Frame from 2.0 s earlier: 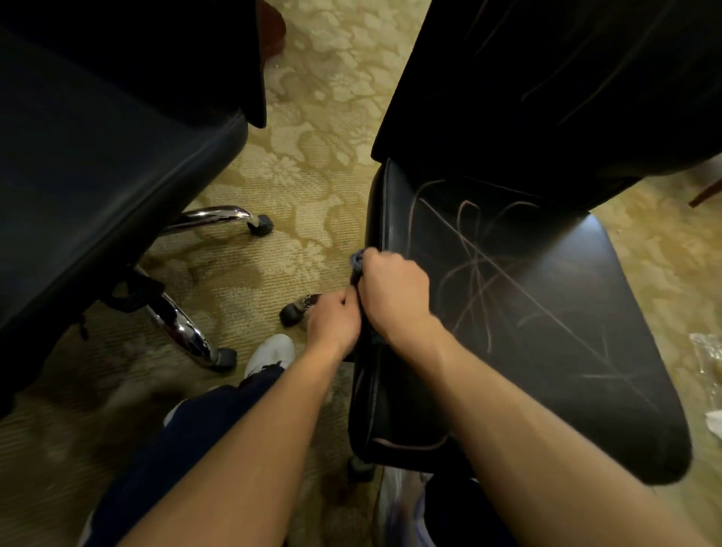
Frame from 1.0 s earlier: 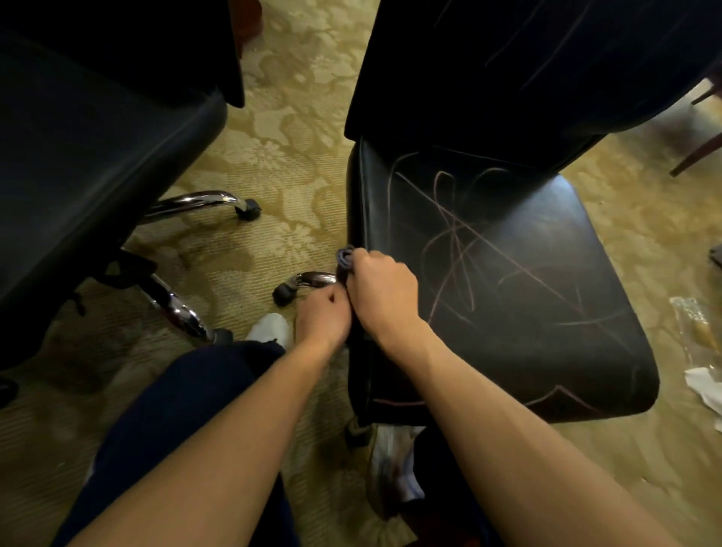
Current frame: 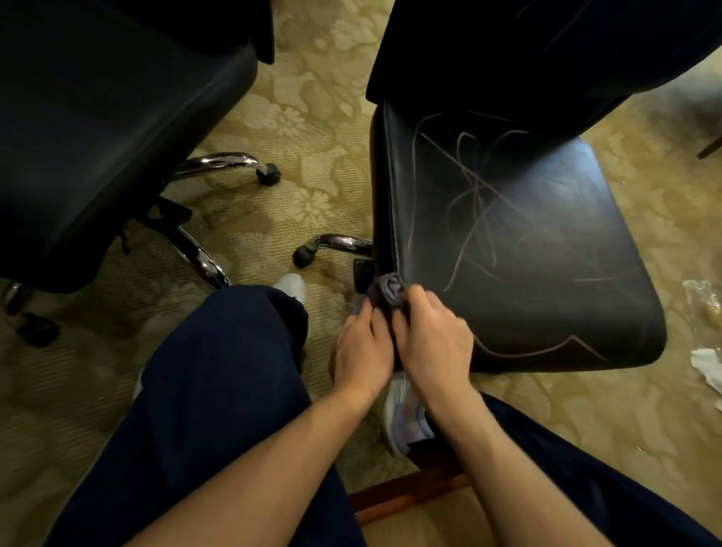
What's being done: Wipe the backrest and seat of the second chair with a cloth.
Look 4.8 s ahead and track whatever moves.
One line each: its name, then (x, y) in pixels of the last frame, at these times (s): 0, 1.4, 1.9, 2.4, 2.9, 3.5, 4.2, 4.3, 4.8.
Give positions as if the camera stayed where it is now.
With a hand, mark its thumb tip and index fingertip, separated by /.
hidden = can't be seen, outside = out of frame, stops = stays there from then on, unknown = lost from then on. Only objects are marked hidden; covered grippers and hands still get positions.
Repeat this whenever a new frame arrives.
grey-blue cloth: (388, 293) (408, 351) (378, 311) (444, 313) (390, 289) (410, 289) (468, 305) (438, 283) (532, 354)
black office chair with chalk marks: (508, 220) (528, 245) (531, 243) (534, 238) (529, 239) (520, 233) (523, 234) (520, 234) (529, 233)
left hand: (376, 306)/(378, 291) (385, 349)/(375, 332) (356, 304)/(357, 307) (429, 314)/(421, 316) (380, 287)/(367, 291) (397, 284)/(388, 295) (452, 297)/(447, 304) (423, 276)/(417, 283) (513, 344)/(503, 349)
right hand: (395, 306)/(405, 304) (433, 362)/(441, 360) (400, 331)/(404, 332) (459, 327)/(469, 335) (408, 306)/(417, 302) (419, 305)/(427, 306) (477, 325)/(487, 326) (448, 306)/(456, 306) (549, 373)/(556, 377)

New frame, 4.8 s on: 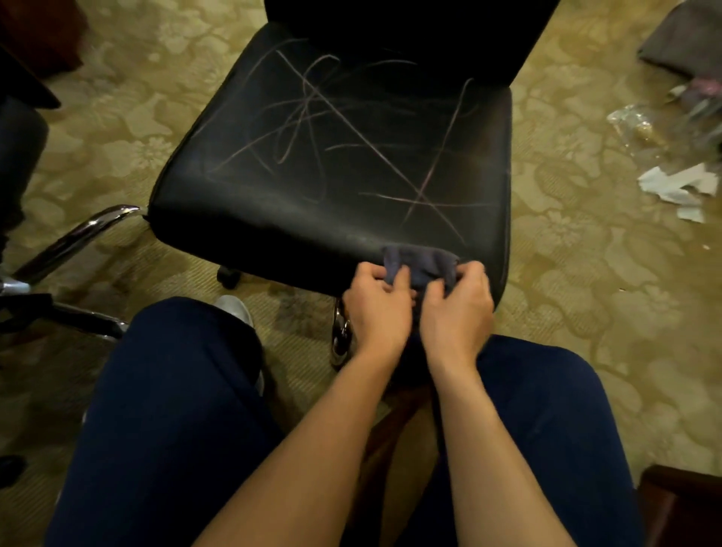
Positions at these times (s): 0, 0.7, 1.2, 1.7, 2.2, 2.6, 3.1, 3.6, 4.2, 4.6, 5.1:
grey-blue cloth: (420, 267) (353, 275) (406, 298) (351, 318) (316, 309) (404, 273) (341, 281) (375, 269) (460, 258) (415, 264) (532, 243)
black office chair with chalk marks: (355, 152) (366, 150) (366, 144) (384, 157) (386, 155) (384, 151) (391, 154) (394, 149) (399, 156) (399, 158) (391, 152)
left hand: (401, 266)/(392, 276) (336, 267)/(329, 283) (386, 283)/(372, 293) (339, 329)/(338, 326) (301, 302)/(291, 301) (400, 264)/(389, 263) (332, 275)/(318, 271) (375, 260)/(362, 251) (461, 249)/(449, 241) (410, 257)/(402, 246) (534, 237)/(524, 222)
right hand: (441, 276)/(449, 277) (371, 284)/(380, 279) (414, 310)/(425, 308) (350, 325)/(357, 323) (314, 323)/(320, 318) (390, 287)/(390, 280) (337, 290)/(343, 281) (359, 279)/(371, 272) (444, 273)/(456, 275) (409, 277)/(419, 274) (508, 255)/(513, 250)

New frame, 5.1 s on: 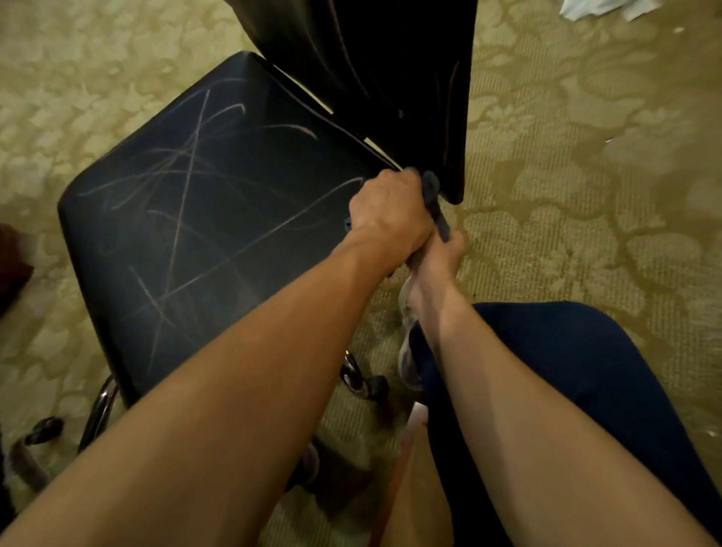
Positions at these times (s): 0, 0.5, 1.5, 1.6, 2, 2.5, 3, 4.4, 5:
grey-blue cloth: (433, 203) (406, 238) (360, 274) (400, 231) (407, 220) (210, 391) (181, 410) (165, 341) (171, 344)
black office chair with chalk marks: (231, 220) (229, 218) (221, 229) (223, 229) (228, 225) (197, 241) (165, 243) (190, 232) (191, 234)
left hand: (426, 201)/(411, 188) (394, 235)/(378, 230) (347, 270)/(331, 271) (387, 231)/(371, 230) (391, 222)/(382, 227) (183, 387)/(187, 411) (152, 413)/(162, 417) (143, 353)/(137, 338) (138, 352)/(150, 337)
right hand: (422, 227)/(422, 219) (411, 256)/(415, 248) (379, 280)/(386, 271) (413, 245)/(421, 238) (411, 238)/(415, 238) (221, 369)/(224, 356) (194, 392)/(194, 378) (166, 329)/(162, 319) (183, 325)/(170, 315)

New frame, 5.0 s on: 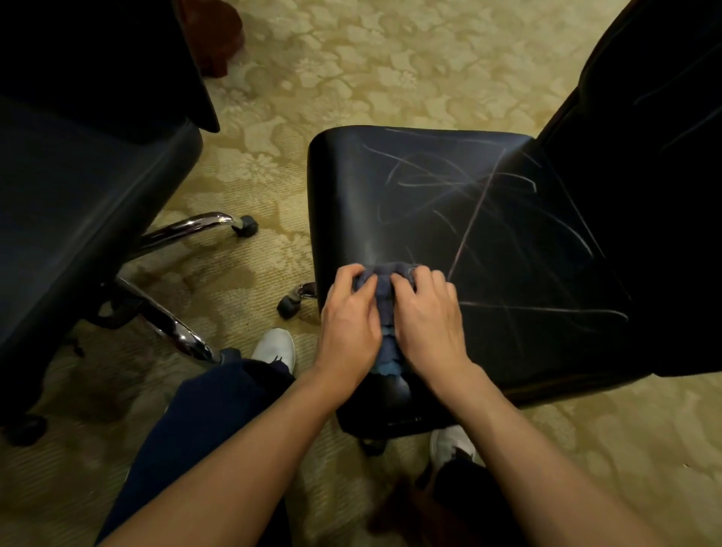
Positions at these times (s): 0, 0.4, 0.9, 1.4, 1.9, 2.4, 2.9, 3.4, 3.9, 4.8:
grey-blue cloth: (385, 305) (370, 213) (376, 280) (376, 248) (343, 155) (365, 199) (367, 153) (384, 163) (421, 267) (452, 324)
black office chair with chalk marks: (479, 259) (475, 246) (482, 259) (477, 244) (457, 214) (457, 214) (457, 214) (464, 219) (499, 241) (518, 249)
left hand: (373, 292)/(375, 283) (360, 202)/(355, 199) (367, 286)/(361, 256) (362, 238)/(353, 211) (323, 133)/(324, 131) (354, 205)/(346, 191) (352, 127)/(346, 128) (372, 149)/(363, 147) (415, 272)/(402, 239) (453, 330)/(437, 286)
right hand: (401, 300)/(403, 285) (386, 213)/(387, 203) (392, 289)/(392, 271) (392, 264)/(387, 234) (348, 132)/(346, 129) (378, 210)/(376, 190) (368, 125)/(370, 128) (389, 146)/(385, 146) (420, 300)/(422, 258) (452, 357)/(458, 318)

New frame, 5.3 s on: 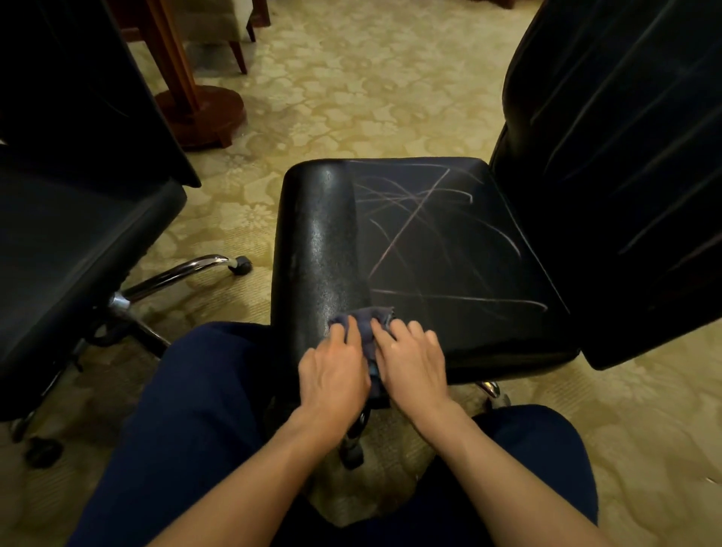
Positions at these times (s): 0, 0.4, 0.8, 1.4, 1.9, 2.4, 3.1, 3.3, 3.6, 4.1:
grey-blue cloth: (369, 336) (367, 326) (352, 312) (352, 315) (355, 260) (356, 276) (365, 210) (367, 212) (375, 185) (387, 157)
black office chair with chalk marks: (423, 259) (421, 256) (410, 256) (411, 256) (415, 252) (413, 260) (407, 256) stops
left hand: (363, 346)/(350, 303) (353, 319)/(343, 284) (339, 304)/(337, 278) (342, 320)/(345, 302) (347, 244)/(348, 239) (346, 264)/(342, 257) (363, 196)/(360, 189) (362, 195)/(366, 192) (368, 161)/(371, 165) (377, 146)/(380, 146)
right hand: (378, 354)/(378, 331) (377, 320)/(378, 302) (353, 292)/(361, 295) (364, 326)/(363, 317) (374, 255)/(378, 251) (369, 277)/(369, 267) (379, 214)/(385, 208) (379, 214)/(381, 207) (388, 171)/(387, 168) (395, 147)/(394, 146)

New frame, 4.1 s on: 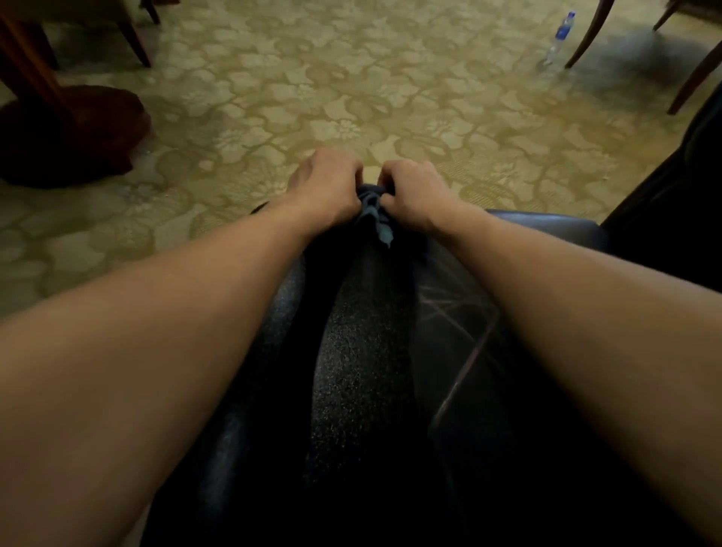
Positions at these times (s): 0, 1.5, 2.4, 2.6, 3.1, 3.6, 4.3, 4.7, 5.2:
grey-blue cloth: (373, 209) outside outside (478, 522) outside (461, 301) (469, 224) (515, 331) outside
left hand: (354, 193)/(359, 189) outside (441, 545)/(447, 546) (440, 504)/(444, 501) outside (452, 288)/(437, 294) (459, 196)/(456, 196) (500, 305)/(507, 295) outside
right hand: (388, 192)/(383, 186) outside outside (512, 505)/(505, 496) outside (484, 284)/(478, 278) (488, 205)/(481, 198) (529, 316)/(525, 303) outside

